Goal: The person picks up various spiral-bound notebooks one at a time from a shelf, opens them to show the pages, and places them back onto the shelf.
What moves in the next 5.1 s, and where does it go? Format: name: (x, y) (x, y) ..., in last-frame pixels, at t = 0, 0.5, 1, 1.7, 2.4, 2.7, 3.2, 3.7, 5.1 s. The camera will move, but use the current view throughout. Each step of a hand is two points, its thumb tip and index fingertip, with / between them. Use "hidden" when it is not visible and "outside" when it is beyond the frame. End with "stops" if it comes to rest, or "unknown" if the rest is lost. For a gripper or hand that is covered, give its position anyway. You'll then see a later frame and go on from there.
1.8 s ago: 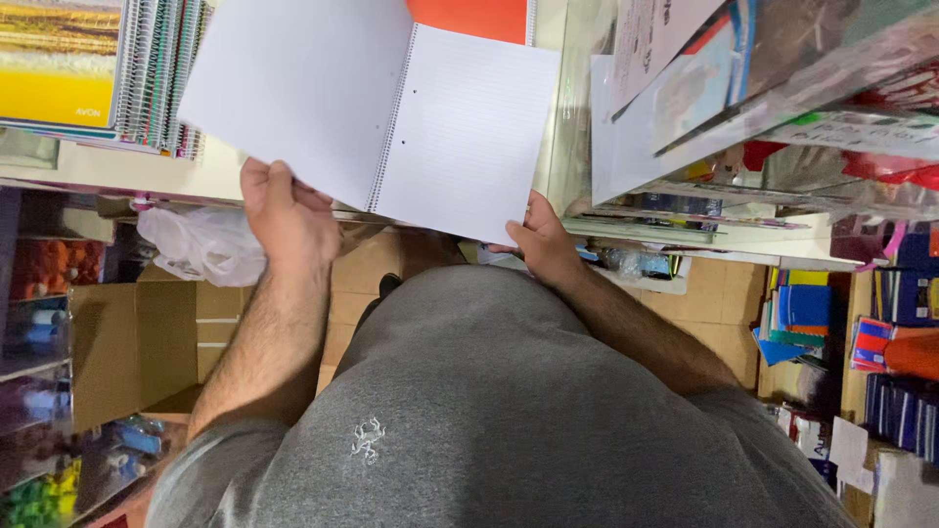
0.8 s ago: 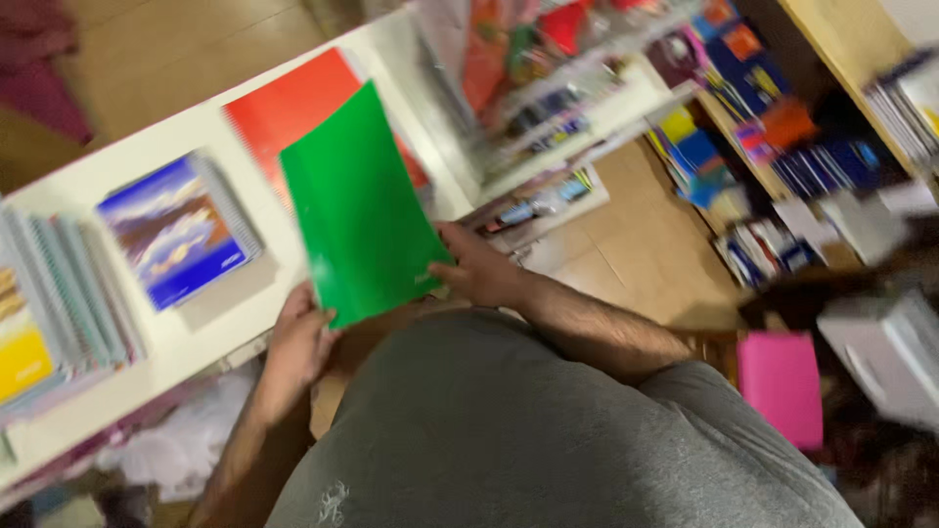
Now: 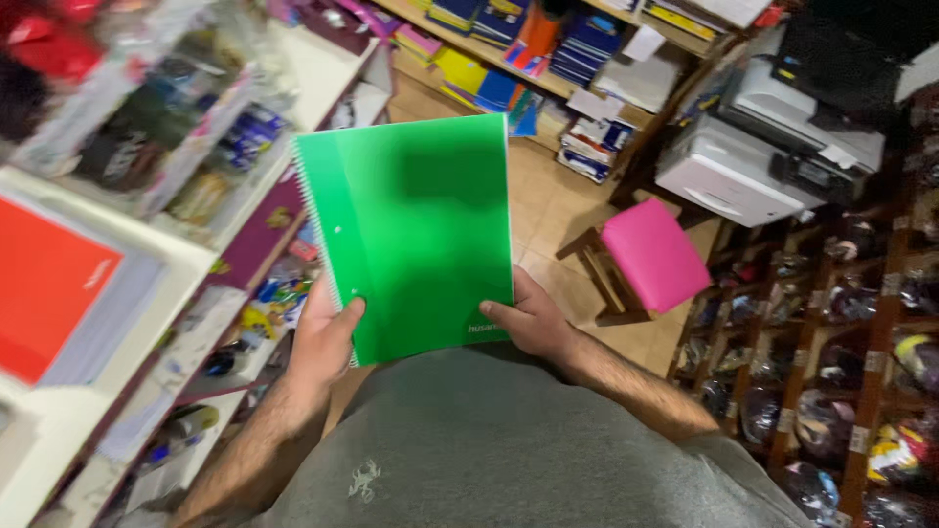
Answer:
green spiral notebook: (412, 236) (565, 155) outside outside outside outside outside outside outside
left hand: (366, 301)/(351, 262) (480, 213)/(472, 178) (435, 84)/(453, 71) outside outside outside outside outside (455, 35)/(448, 39)
right hand: (486, 301)/(483, 264) (582, 241)/(585, 207) (567, 93)/(582, 63) outside outside outside outside outside outside

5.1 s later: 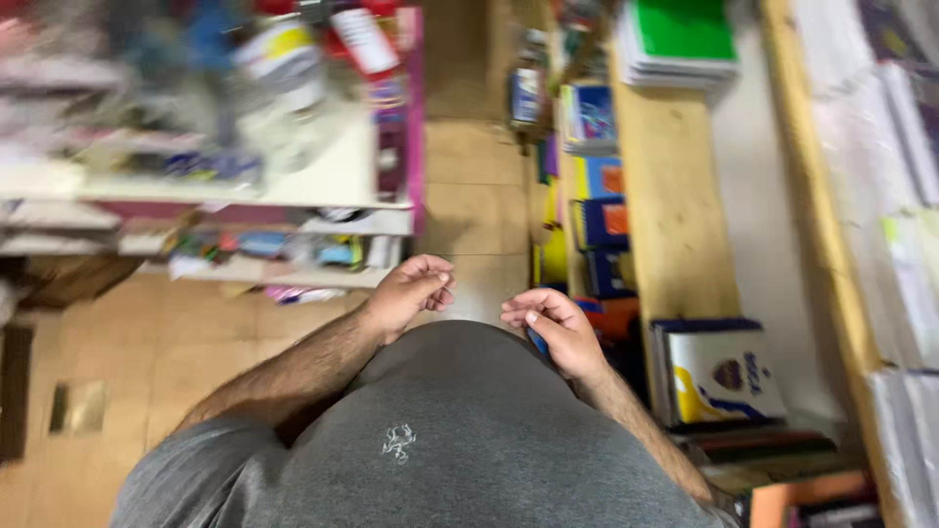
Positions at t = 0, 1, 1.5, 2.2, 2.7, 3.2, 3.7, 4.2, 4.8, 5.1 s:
left hand: (445, 276)/(449, 268) outside outside outside outside outside outside outside outside outside
right hand: (527, 313)/(517, 297) (26, 380)/(12, 366) outside outside outside (51, 172)/(54, 150) (0, 148)/(27, 128) outside/(7, 172) outside outside

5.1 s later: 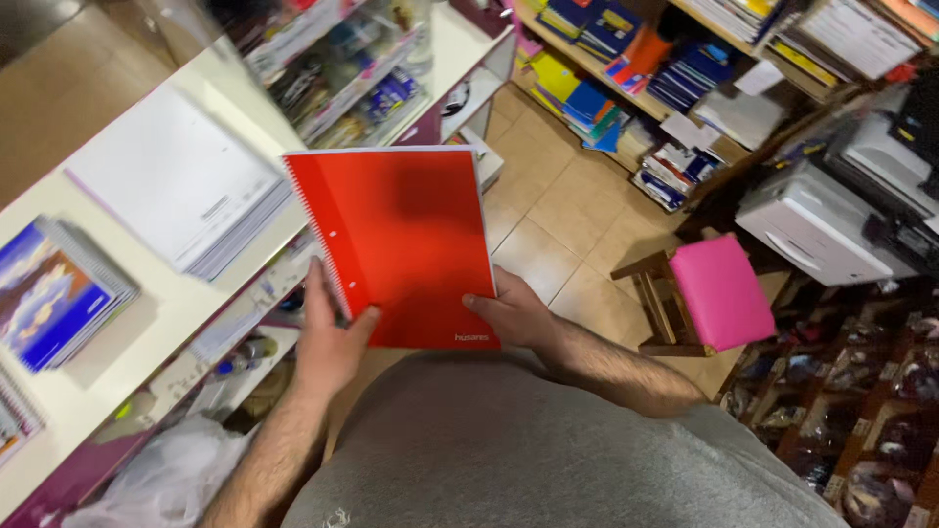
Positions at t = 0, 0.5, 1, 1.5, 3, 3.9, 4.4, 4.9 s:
red spiral notebook: (399, 246) (755, 98) (813, 70) outside outside outside outside outside
left hand: (367, 309)/(317, 259) (611, 199)/(604, 175) (649, 140)/(640, 115) (603, 28)/(594, 20) outside outside outside outside
right hand: (463, 300)/(445, 276) (661, 267)/(649, 201) (733, 181)/(735, 143) (679, 48)/(681, 20) outside outside outside (536, 16)/(538, 14)

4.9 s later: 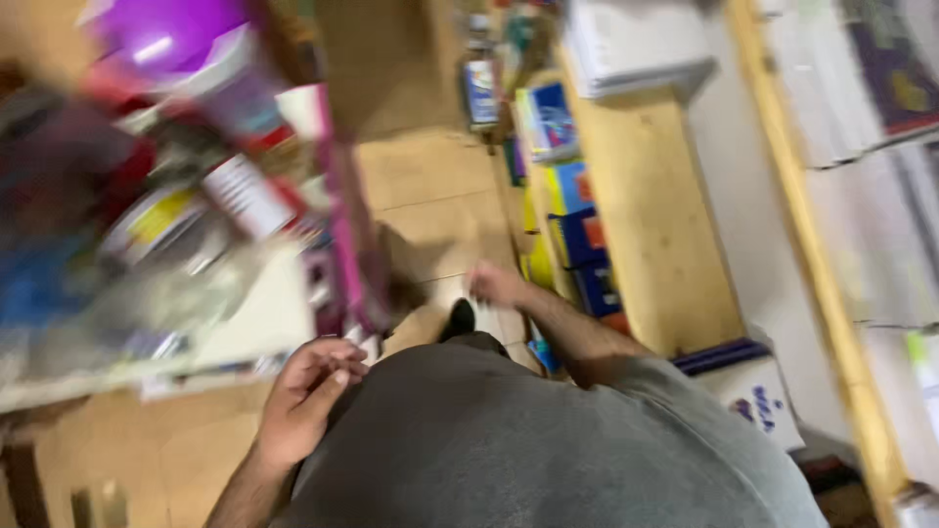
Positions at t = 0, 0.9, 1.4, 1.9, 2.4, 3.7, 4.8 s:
left hand: (341, 369)/(347, 349) outside outside outside outside outside outside
right hand: (475, 273)/(477, 275) outside outside outside outside outside outside

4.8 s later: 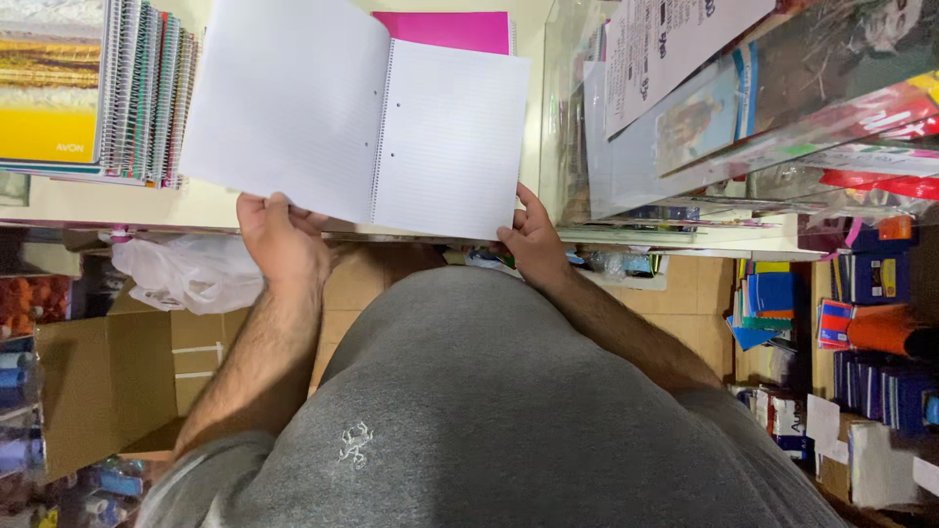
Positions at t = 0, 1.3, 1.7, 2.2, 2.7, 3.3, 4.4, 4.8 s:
purple spiral notebook: (389, 129) (433, 220) (617, 394) (753, 495) (904, 458) outside outside outside
left hand: (279, 199)/(272, 195) (355, 294)/(371, 276) (524, 412)/(552, 387) (628, 465)/(666, 433) (793, 413)/(825, 391) outside outside outside
right hand: (503, 230)/(519, 188) (467, 350)/(479, 327) (594, 497)/(629, 470) outside (871, 521)/(918, 523) outside outside outside

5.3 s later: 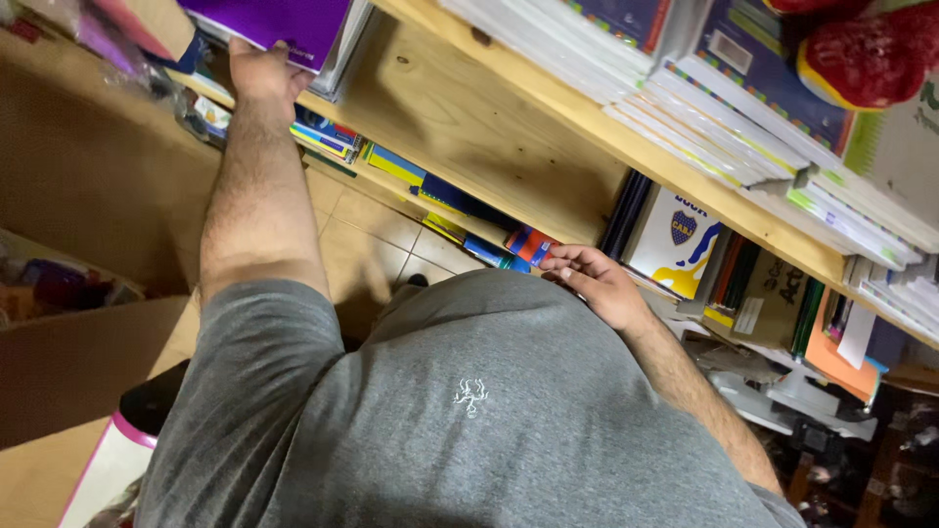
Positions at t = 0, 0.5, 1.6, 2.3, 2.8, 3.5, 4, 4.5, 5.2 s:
purple spiral notebook: (276, 22) (288, 24) (302, 20) (302, 20) (302, 20) hidden hidden hidden hidden
left hand: (282, 53)/(260, 23) (275, 44)/(264, 28) (296, 67)/(261, 63) (508, 289)/(494, 278) outside/(489, 513) outside outside outside outside
right hand: (562, 273)/(552, 254) (563, 271)/(550, 250) (573, 270)/(561, 251) (649, 332)/(638, 315) (588, 485)/(571, 481) outside outside outside outside

